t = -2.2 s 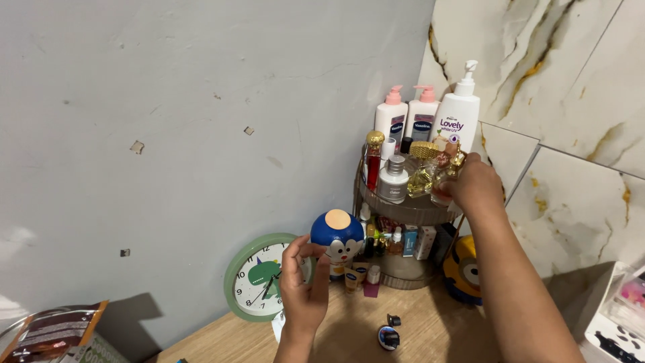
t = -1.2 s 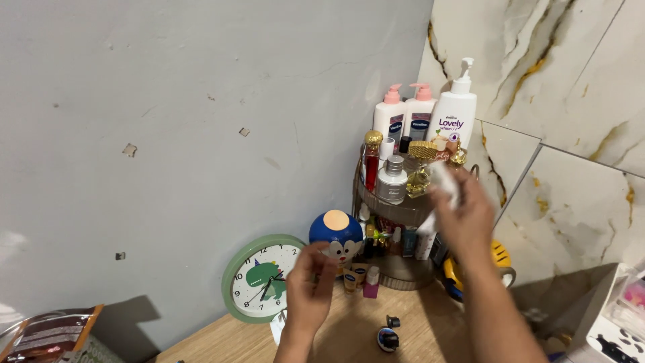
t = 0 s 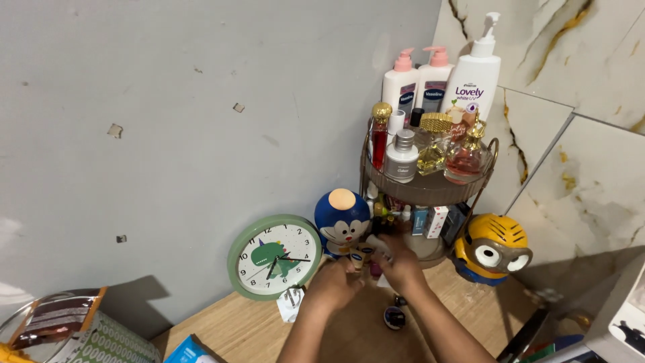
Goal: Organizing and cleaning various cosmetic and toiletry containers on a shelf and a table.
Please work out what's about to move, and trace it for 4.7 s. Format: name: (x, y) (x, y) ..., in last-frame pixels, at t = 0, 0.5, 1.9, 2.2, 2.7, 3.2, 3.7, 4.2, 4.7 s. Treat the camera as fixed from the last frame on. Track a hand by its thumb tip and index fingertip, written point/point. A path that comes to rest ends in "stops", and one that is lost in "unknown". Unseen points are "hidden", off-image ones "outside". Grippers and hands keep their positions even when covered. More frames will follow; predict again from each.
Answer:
white wet wipe: (379, 248) (387, 260) (370, 281) (371, 227) (344, 229) (339, 239) (326, 234) (352, 277) (365, 250)
small magenta bottle with white cap: (376, 266) (375, 278) (343, 258) (354, 254) (343, 252) (338, 265) (325, 253) (325, 252) (347, 266)
left hand: (361, 283)/(351, 270) (365, 244)/(390, 265) (344, 251)/(349, 235) (347, 240)/(357, 228) (305, 248)/(347, 222) (299, 261)/(340, 227) (321, 244)/(309, 220) (333, 249)/(337, 233) (354, 278)/(333, 223)
right hand: (378, 251)/(380, 233) (388, 248)/(382, 232) (367, 257)/(355, 266) (376, 236)/(375, 216) (343, 274)/(340, 251) (336, 275)/(348, 251) (346, 260)/(330, 235) (348, 259)/(336, 255) (357, 264)/(357, 229)

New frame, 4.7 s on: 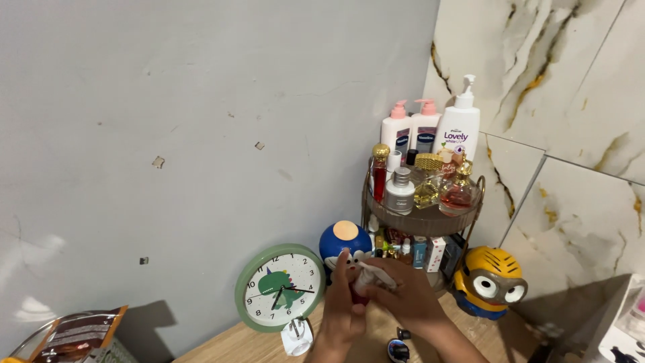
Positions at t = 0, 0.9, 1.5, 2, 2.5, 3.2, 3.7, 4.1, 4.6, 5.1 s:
white wet wipe: (373, 276) (405, 185) (400, 189) (373, 283) (376, 282) (331, 288) (329, 245) (326, 252) (338, 243) (303, 281)
small magenta bottle with white cap: (359, 287) (395, 205) (388, 197) stops
pair of small beige Vaseline tubes: hidden (361, 287) (361, 287) (361, 287) (354, 288) (315, 256) (320, 251) (324, 248) (336, 273) (306, 259)
left hand: (364, 301)/(343, 251) (311, 268)/(319, 245) (313, 274)/(321, 247) (332, 264)/(328, 258) (366, 294)/(355, 267) (309, 259)/(327, 253) (300, 265)/(337, 248) (292, 266)/(337, 254) (326, 264)/(344, 262) (290, 262)/(318, 254)
right hand: (367, 289)/(365, 256) (387, 197)/(407, 183) (390, 195)/(401, 188) (372, 289)/(372, 276) (363, 288)/(363, 286) (327, 317)/(332, 269) (330, 296)/(323, 257) (330, 307)/(321, 274) (347, 251)/(337, 238) (319, 305)/(309, 282)

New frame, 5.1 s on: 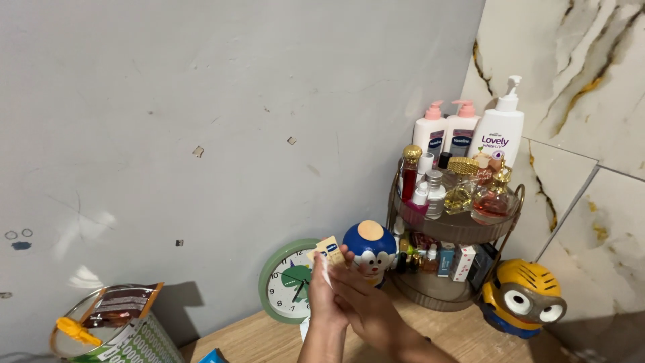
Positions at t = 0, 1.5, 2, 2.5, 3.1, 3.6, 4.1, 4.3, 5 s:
white wet wipe: (326, 274) (380, 267) (358, 265) (384, 292) (373, 301) (375, 298) (419, 332) (450, 257) (453, 199)
pair of small beige Vaseline tubes: (331, 253) (333, 265) (337, 267) (359, 271) (366, 271) (349, 276) (393, 276) (475, 206) (438, 192)
left hand: (314, 255)/(342, 249) (322, 259)/(339, 238) (344, 265)/(372, 261) (352, 262)/(366, 262) (360, 268)/(373, 271) (335, 260)/(350, 263) (392, 282)/(383, 252) (380, 274)/(375, 248) (350, 259)/(360, 243)
right hand: (341, 300)/(333, 276) (402, 262)/(384, 263) (361, 280)/(361, 267) (388, 269)/(387, 280) (375, 307)/(369, 292) (385, 308)/(383, 288) (395, 306)/(383, 287) (452, 224)/(451, 221) (423, 214)/(447, 205)

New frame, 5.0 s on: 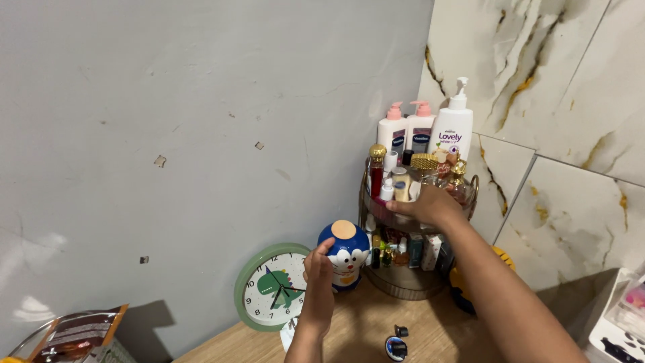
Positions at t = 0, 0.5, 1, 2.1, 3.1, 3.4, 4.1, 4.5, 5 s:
white wet wipe: (415, 193) (421, 206) (420, 203) (393, 186) (411, 196) (429, 189) (423, 204) (426, 194) (386, 312)
pair of small beige Vaseline tubes: (402, 188) (403, 200) (401, 200) (397, 207) (398, 202) stops
left hand: (322, 257)/(332, 241) (324, 257)/(335, 245) (322, 257)/(333, 244) (316, 254)/(327, 245) (316, 253)/(326, 245) (314, 251)/(325, 244) (312, 252)/(324, 244) (311, 252)/(322, 245) (359, 283)/(356, 278)
right hand: (389, 209)/(411, 199) (401, 213)/(418, 206) (407, 214)/(416, 192) (384, 199)/(396, 181) (405, 197)/(401, 187) (420, 191)/(420, 177) (414, 210)/(417, 201) (418, 199)/(424, 185) (383, 296)/(381, 289)

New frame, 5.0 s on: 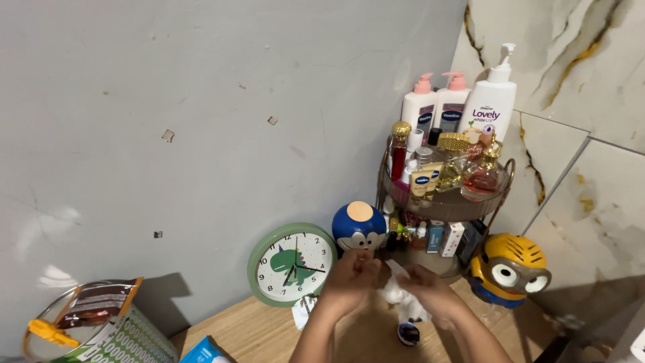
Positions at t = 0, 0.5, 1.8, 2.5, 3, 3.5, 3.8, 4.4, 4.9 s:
white wet wipe: (402, 292) (445, 298) (435, 322) (419, 295) (421, 284) (417, 279) (420, 282) (424, 283) (434, 301)
small round blue and white tin: (408, 334) (408, 334) (402, 300) (409, 291) (417, 284) (417, 285) (417, 286) (417, 288) (388, 264)
left hand: (377, 263)/(373, 258) (415, 351)/(407, 332) (403, 321)/(402, 300) (413, 305)/(417, 294) (423, 304)/(429, 279) (415, 287)/(420, 257) (420, 291)/(425, 259) (414, 279)/(423, 270) (378, 259)/(386, 255)
right hand: (400, 276)/(398, 269) (449, 296)/(442, 282) (428, 310)/(425, 303) (421, 306)/(418, 288) (431, 295)/(421, 269) (421, 271)/(419, 267) (425, 267)/(413, 267) (433, 266)/(425, 275) (426, 302)/(442, 296)

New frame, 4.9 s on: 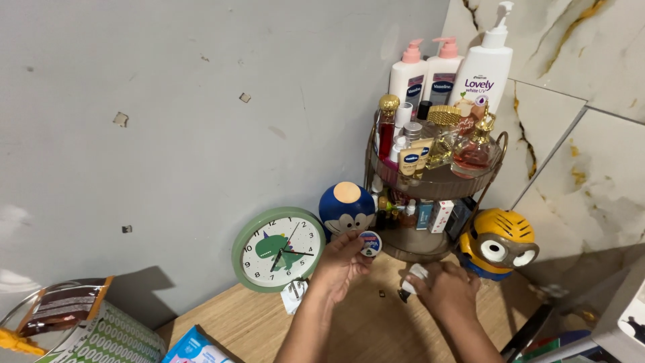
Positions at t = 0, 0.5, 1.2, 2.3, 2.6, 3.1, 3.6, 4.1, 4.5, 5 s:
white wet wipe: (415, 277) (437, 287) stops
small round blue and white tin: (369, 244) (372, 246) (373, 300) (377, 304) (377, 304) (377, 304) (377, 304) (377, 304) (377, 304) hidden
small metal ring: (382, 293) (385, 290) (515, 331) hidden hidden hidden hidden hidden hidden hidden
small clear container with yellow spot: hidden hidden hidden hidden hidden hidden outside (334, 353) (328, 346) (326, 348)
left hand: (360, 238)/(367, 234) (363, 243)/(369, 236) (374, 292)/(373, 290) (517, 297)/(512, 297) (524, 300)/(521, 300) (557, 325)/(544, 321) outside (314, 323)/(341, 334) (308, 329)/(333, 336) (310, 324)/(334, 346)
right hand: (407, 278)/(424, 272) (388, 293)/(381, 283) (505, 332)/(506, 325) outside outside (643, 344)/outside outside outside outside/(327, 338) outside/(334, 342)

